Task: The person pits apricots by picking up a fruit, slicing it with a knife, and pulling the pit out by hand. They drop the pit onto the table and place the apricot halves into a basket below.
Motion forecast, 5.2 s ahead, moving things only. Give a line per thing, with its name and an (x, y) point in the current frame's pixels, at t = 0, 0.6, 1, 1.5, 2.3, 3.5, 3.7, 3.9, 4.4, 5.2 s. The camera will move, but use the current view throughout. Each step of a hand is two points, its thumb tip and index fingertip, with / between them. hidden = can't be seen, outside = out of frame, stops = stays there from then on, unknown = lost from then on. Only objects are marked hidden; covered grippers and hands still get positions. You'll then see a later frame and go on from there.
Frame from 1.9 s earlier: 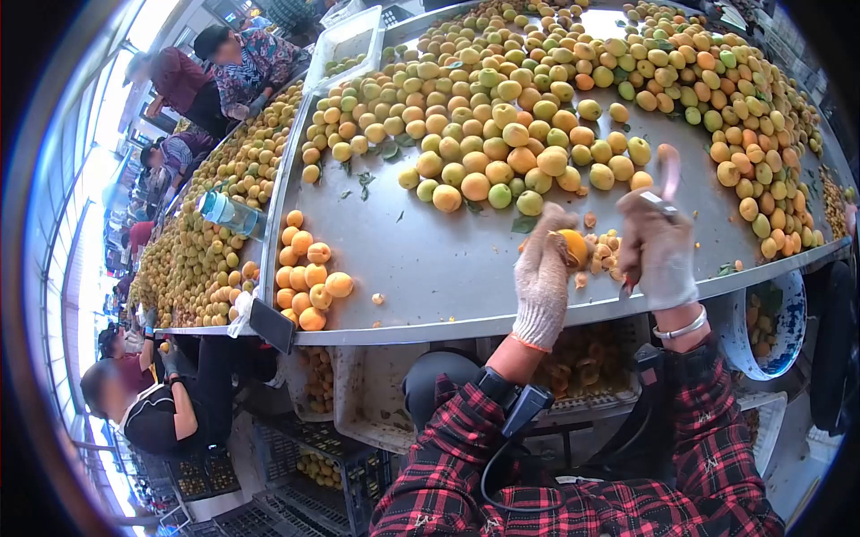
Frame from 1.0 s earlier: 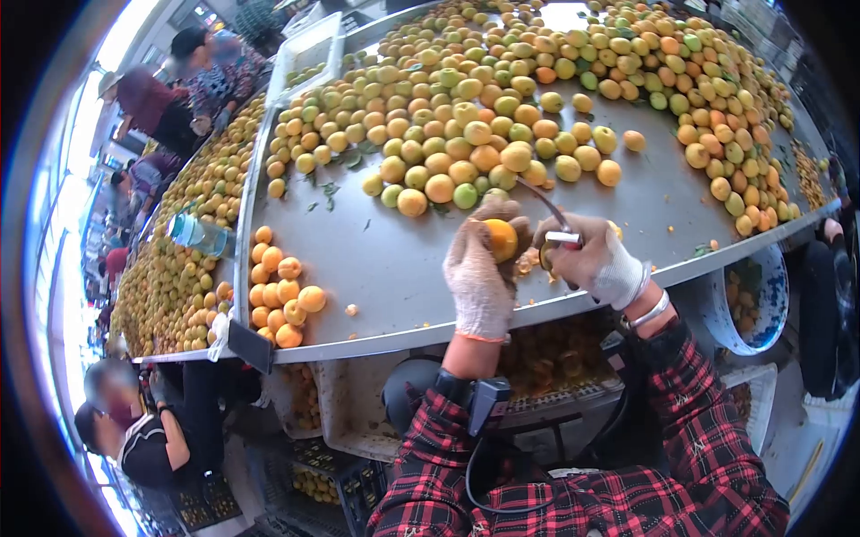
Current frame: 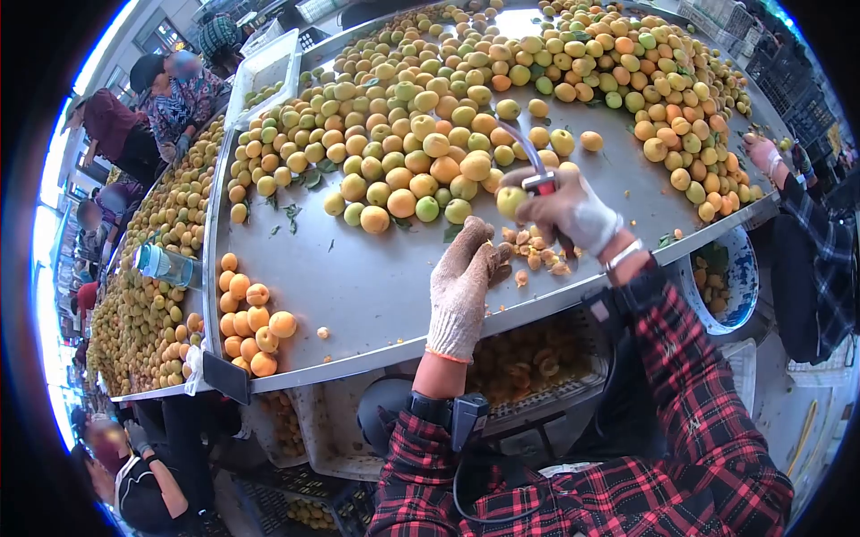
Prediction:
curved-blade knife: (540, 179) (532, 220) (524, 229) (518, 232) (507, 247) (504, 264) (502, 264) (505, 262) (501, 264) (528, 227)
yellow-green apricot: (512, 203) (500, 241) (502, 253) (494, 248) (485, 242) (485, 248) (478, 246) (484, 245) (479, 250) (520, 260)
left hand: (483, 243)/(481, 226) (507, 252)/(492, 214) (504, 261)/(494, 231) (498, 257)/(480, 224) (498, 249)/(474, 213) (493, 257)/(479, 218) (494, 257)/(478, 220) (495, 256)/(470, 211) (494, 256)/(471, 220) (529, 276)/(503, 212)
right hand: (521, 210)/(508, 190) (542, 223)/(510, 212) (531, 226)/(502, 228) (522, 242)/(514, 213) (506, 269)/(502, 269) (495, 285)/(497, 266) (495, 283)/(495, 259) (496, 282)/(492, 260) (497, 287)/(494, 258) (526, 231)/(516, 247)

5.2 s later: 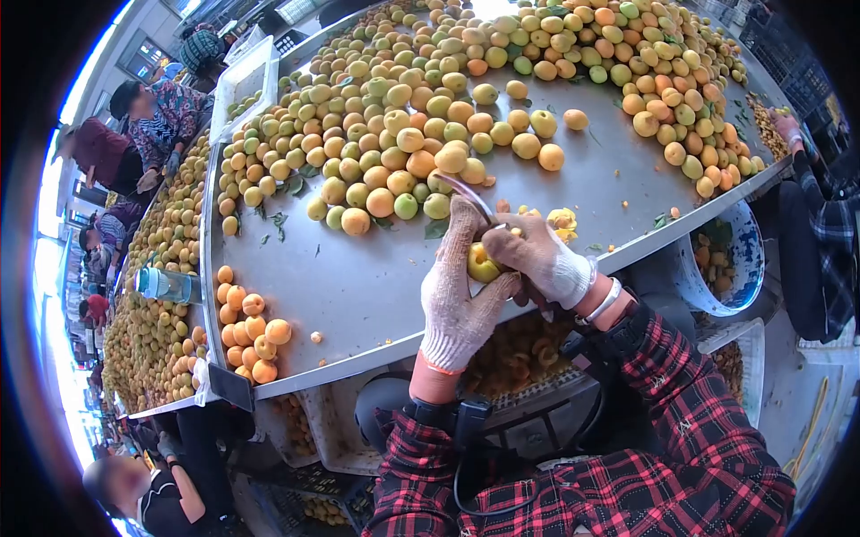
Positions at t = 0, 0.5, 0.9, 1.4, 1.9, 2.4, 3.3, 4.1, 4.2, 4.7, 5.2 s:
curved-blade knife: (493, 224) (487, 224) (481, 239) (473, 259) (544, 179) (573, 151) (561, 181) (480, 249) (481, 240) (545, 170) (542, 157)
yellow-green apricot: (484, 262) (469, 255) (457, 254) (445, 266) (465, 269) (516, 285) (520, 303) (466, 257) (467, 257) (482, 298) hidden
orange apricot: (551, 157) (551, 157) (551, 157) (551, 157) (551, 157) (551, 157) (551, 157) (551, 157) (551, 157) (551, 157) (540, 171)
left hand: (502, 274)/(467, 209) (476, 255)/(455, 217) (431, 248)/(449, 220) (408, 237)/(459, 213) (410, 245)/(483, 225) (531, 284)/(515, 245) (545, 304)/(525, 263) (457, 243)/(470, 230) (457, 242)/(471, 234) (483, 281)/(496, 262) (485, 276)/(495, 258)
right hand: (489, 230)/(484, 246) (469, 232)/(464, 247) (456, 246)/(459, 244) (454, 264)/(474, 258) (514, 199)/(492, 217) (540, 144)/(529, 146) (546, 188)/(515, 218) (478, 268)/(480, 248) (478, 265)/(477, 249) (521, 195)/(517, 184) (539, 173)/(544, 158)

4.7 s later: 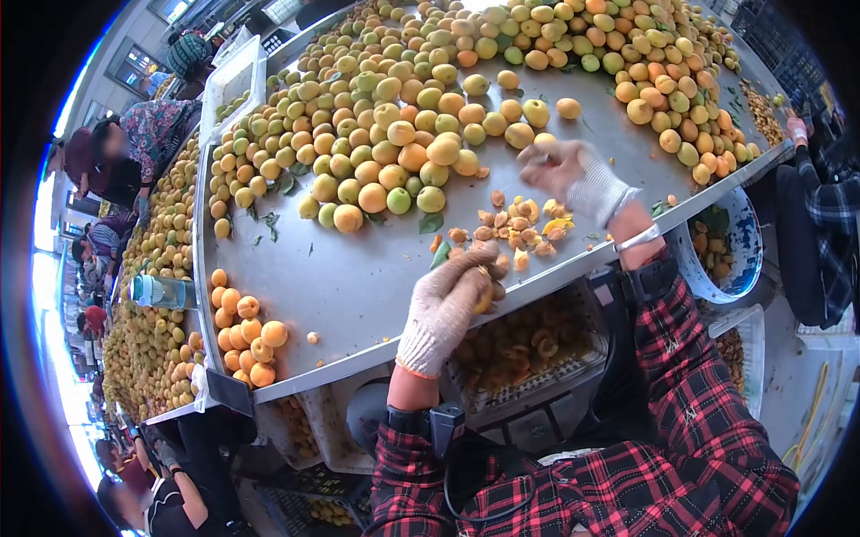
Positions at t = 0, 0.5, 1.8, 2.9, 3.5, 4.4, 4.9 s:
curved-blade knife: (540, 158) (536, 146) (488, 198) (474, 257) (469, 258) (461, 247) (452, 256)
orange apricot: (544, 142) (534, 161) (429, 224) (446, 261) (439, 248) (429, 239) (422, 247)
left hand: (480, 274)/(493, 254) (482, 269)/(492, 250) (441, 234)/(408, 206) (450, 270)/(450, 250) (458, 242)/(439, 209) (440, 243)/(437, 217) (443, 246)/(424, 209)
right hand: (517, 185)/(512, 174) (534, 162)/(538, 148) (488, 209)/(476, 215) (470, 280)/(475, 274) (461, 277)/(467, 259) (460, 268)/(465, 249) (454, 289)/(454, 278)

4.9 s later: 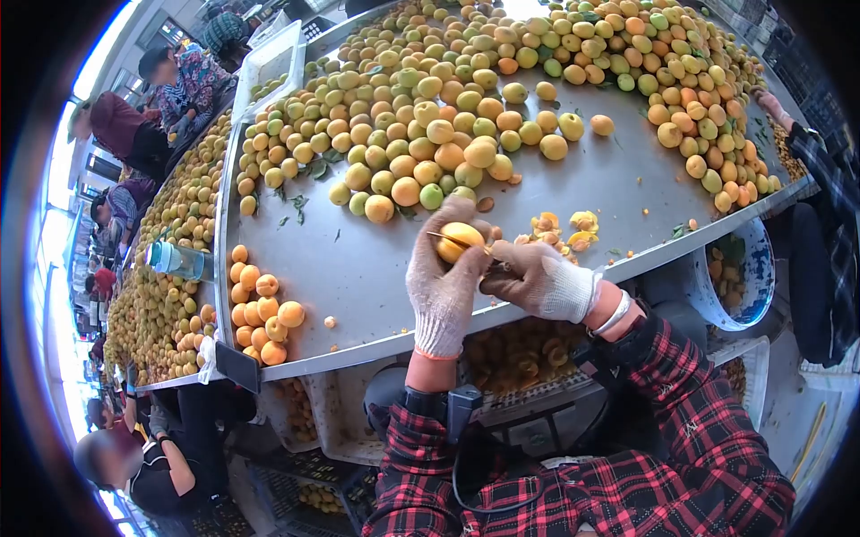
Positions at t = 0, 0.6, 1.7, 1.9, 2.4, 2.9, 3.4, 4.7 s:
curved-blade knife: (484, 255) (510, 225) (580, 173) (619, 151) (611, 156) (580, 174) (614, 169) (547, 215)
orange apricot: (460, 243) (489, 250) (495, 260) (525, 269) (528, 271) (528, 278) (530, 274) (492, 279)
left hand: (478, 244)/(463, 207) (495, 247)/(473, 204) (460, 227)/(504, 219) (533, 250)/(526, 238) (507, 243)/(522, 233) (527, 267)/(520, 244) (528, 259)/(538, 247) (470, 249)/(488, 234)
right hand: (483, 287)/(483, 277) (497, 233)/(491, 262) (559, 188)/(540, 192) (596, 142)/(573, 147) (584, 140)/(568, 151) (550, 177)/(541, 184) (580, 179)/(564, 178) (533, 253)/(522, 243)

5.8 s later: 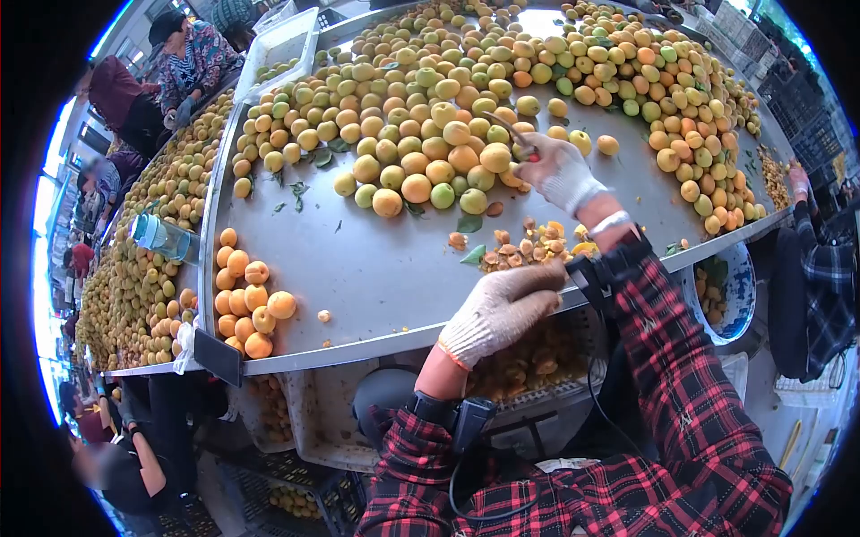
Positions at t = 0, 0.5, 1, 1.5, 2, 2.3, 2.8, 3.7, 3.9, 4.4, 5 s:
curved-blade knife: (525, 148) (514, 169) (548, 209) (556, 218) (551, 219) (533, 223) (526, 231) (534, 259) (534, 254) (522, 263) (519, 260)
yellow apricot: (496, 157) (497, 198) (498, 228) (520, 236) (518, 245) (511, 251) (506, 252) (502, 262) (506, 244) (504, 248) (500, 241)
left hand: (549, 299)/(558, 280) (493, 250)/(467, 213) (512, 240)/(492, 203) (518, 235)/(518, 209) (529, 252)/(524, 219) (521, 240)/(512, 235) (515, 249)/(505, 238) (501, 257)/(504, 253) (504, 242)/(506, 232) (522, 246)/(503, 213) (493, 240)/(491, 203)
right hand: (515, 171)/(519, 147) (501, 190)/(508, 195) (550, 221)/(530, 216) (566, 223)/(538, 214) (560, 221)/(529, 220) (541, 230)/(516, 229) (525, 243)/(517, 222) (536, 274)/(529, 287) (528, 278)/(525, 274) (514, 283)/(520, 271) (512, 280)/(516, 266)

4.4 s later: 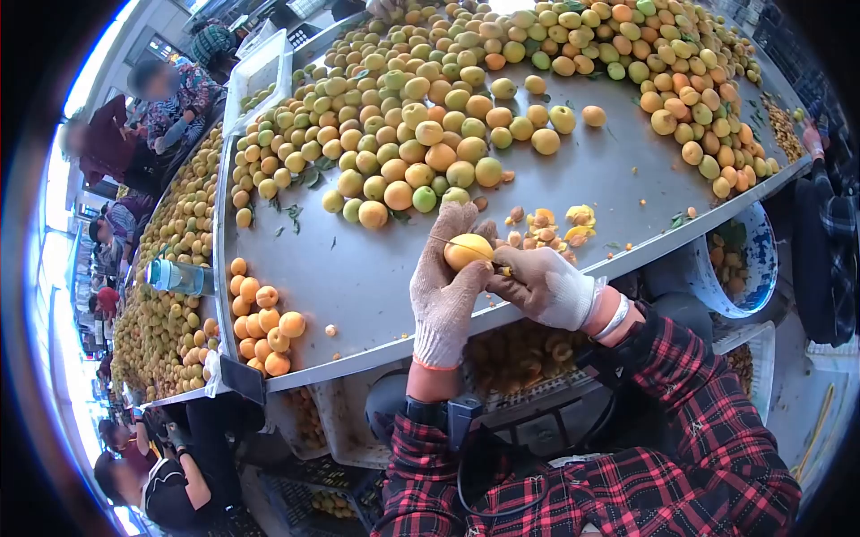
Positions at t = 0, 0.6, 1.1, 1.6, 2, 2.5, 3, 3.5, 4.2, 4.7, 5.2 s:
curved-blade knife: (494, 264) (491, 263) (492, 263) (490, 262) (482, 256) (507, 226) (498, 233) (509, 229) (597, 146) (539, 184) (586, 164)
yellow apricot: (469, 254) (459, 250) (465, 252) (467, 249) (465, 248) (497, 260) (470, 250) (449, 262) (530, 274) (538, 289) (519, 267)
left hand: (485, 250)/(467, 216) (445, 253)/(451, 209) (479, 258)/(459, 216) (481, 254)/(464, 221) (487, 252)/(468, 212) (520, 263)/(477, 208) (469, 246)/(467, 226) (397, 243)/(456, 224) (535, 273)/(529, 238) (513, 250)/(527, 260) (516, 251)/(516, 231)
right hand: (487, 287)/(496, 272) (484, 285)/(489, 269) (488, 281)/(496, 265) (486, 281)/(491, 262) (482, 279)/(483, 290) (497, 231)/(490, 253) (473, 241)/(472, 246) (494, 253)/(486, 256) (570, 137)/(549, 140) (513, 194)/(507, 187) (538, 178)/(529, 173)

